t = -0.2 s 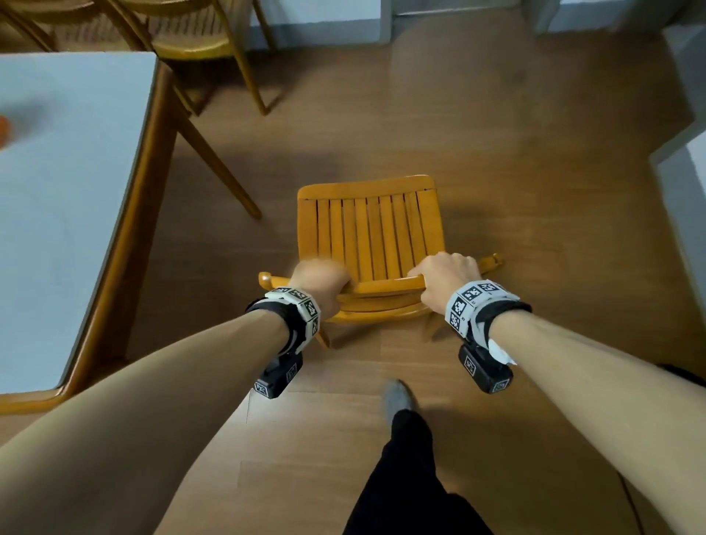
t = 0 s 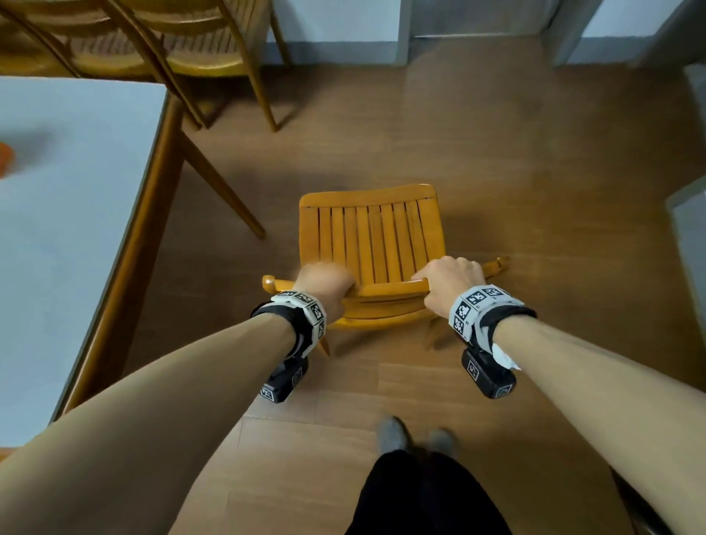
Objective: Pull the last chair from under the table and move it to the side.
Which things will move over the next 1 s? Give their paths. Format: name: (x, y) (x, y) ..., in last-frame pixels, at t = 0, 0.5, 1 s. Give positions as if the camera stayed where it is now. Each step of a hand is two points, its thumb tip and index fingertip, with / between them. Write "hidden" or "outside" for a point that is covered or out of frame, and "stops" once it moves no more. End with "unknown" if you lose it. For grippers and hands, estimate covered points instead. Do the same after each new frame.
wooden chair with slatted seat: (374, 263) (350, 113) outside
left hand: (339, 300)/(347, 296) (319, 148)/(325, 147) (272, 19)/(279, 23)
right hand: (430, 289)/(410, 277) (389, 130)/(375, 126) (332, 14)/(329, 20)

